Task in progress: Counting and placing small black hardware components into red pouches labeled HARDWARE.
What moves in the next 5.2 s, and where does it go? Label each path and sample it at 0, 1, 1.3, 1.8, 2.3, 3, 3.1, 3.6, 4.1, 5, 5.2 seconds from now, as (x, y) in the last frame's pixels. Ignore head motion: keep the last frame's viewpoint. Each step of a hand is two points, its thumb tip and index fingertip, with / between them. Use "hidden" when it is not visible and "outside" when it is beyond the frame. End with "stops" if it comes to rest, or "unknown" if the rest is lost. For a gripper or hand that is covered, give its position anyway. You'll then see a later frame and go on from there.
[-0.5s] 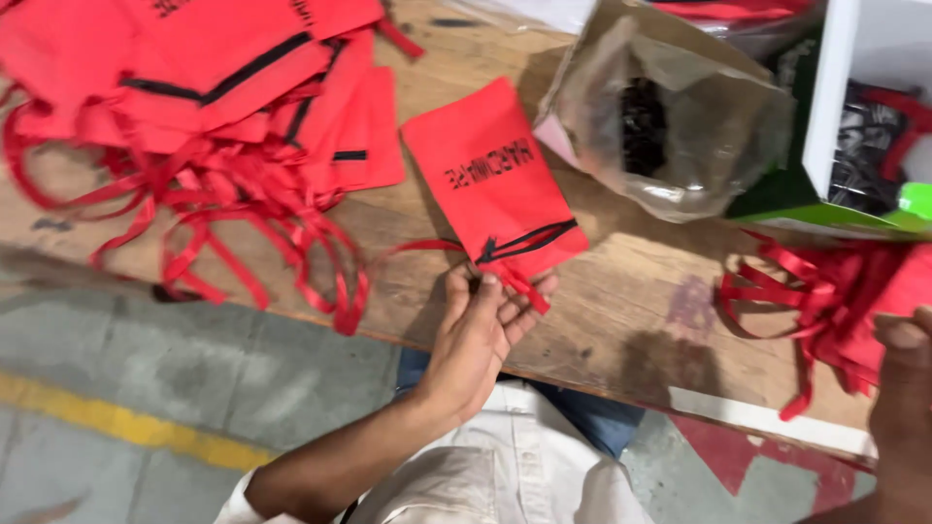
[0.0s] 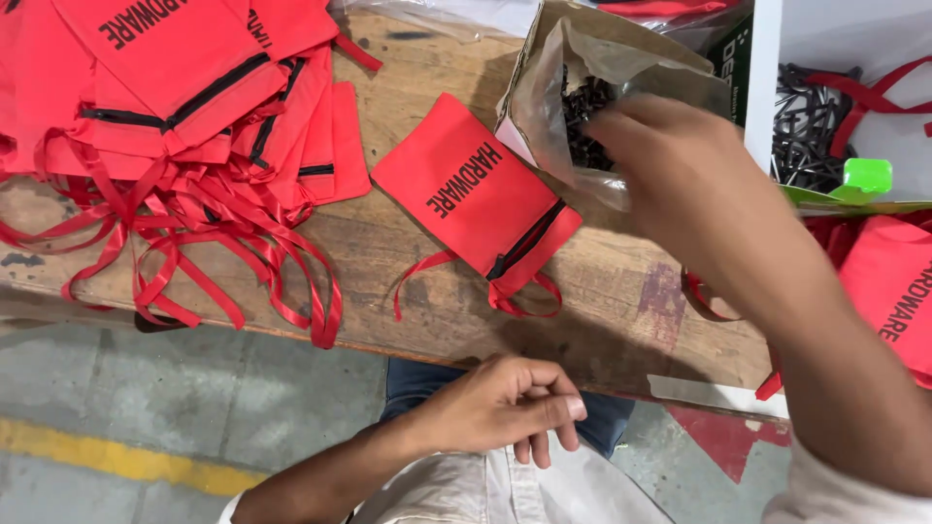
bunch of small black screws: hidden hidden hidden (639, 269) (640, 253) (644, 245) (644, 243) (642, 247) (639, 251) (648, 233) (651, 233)
few small black screws: hidden hidden hidden hidden (736, 248) (735, 267) (735, 270) hidden hidden hidden hidden
left hand: (573, 399)/(577, 414) (670, 268)/(704, 311) (637, 219)/(696, 241) (627, 227)/(674, 241) (625, 210)/(692, 214) (624, 278)/(685, 221) (622, 274)/(675, 224) (611, 269)/(684, 217) (613, 278)/(688, 224) (596, 245)/(698, 207) (598, 248)/(696, 214)
right hand: (632, 153)/(606, 112) (636, 103)/(624, 81) (691, 255)/(682, 227) (677, 263)/(670, 235) (746, 262)/(738, 235) (783, 269)/(750, 237) (765, 277)/(753, 241) (697, 256)/(690, 227) (726, 124)/(704, 91) (683, 291)/(661, 258) (674, 292)/(648, 251)

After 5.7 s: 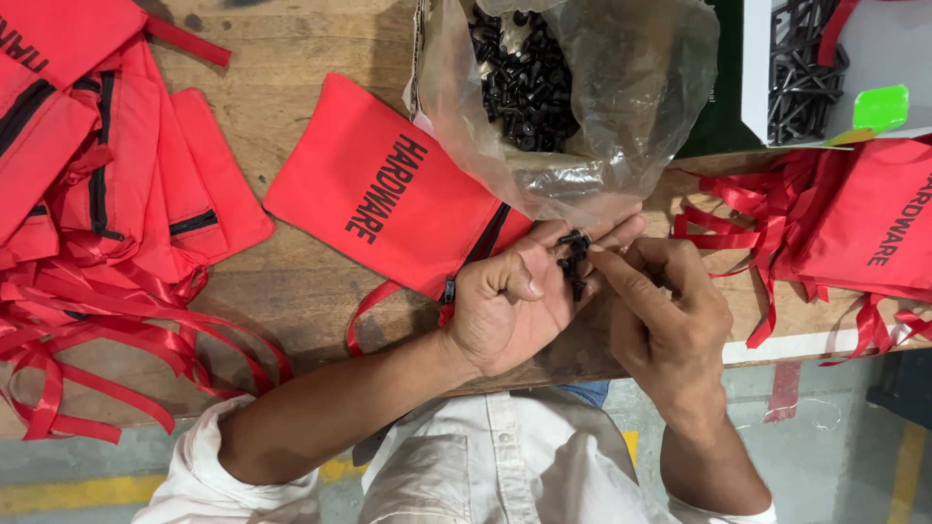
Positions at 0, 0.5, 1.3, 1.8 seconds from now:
right hand: (632, 283)/(603, 249) (670, 282)/(658, 244) (806, 48)/(778, 32) (812, 58)/(800, 32)

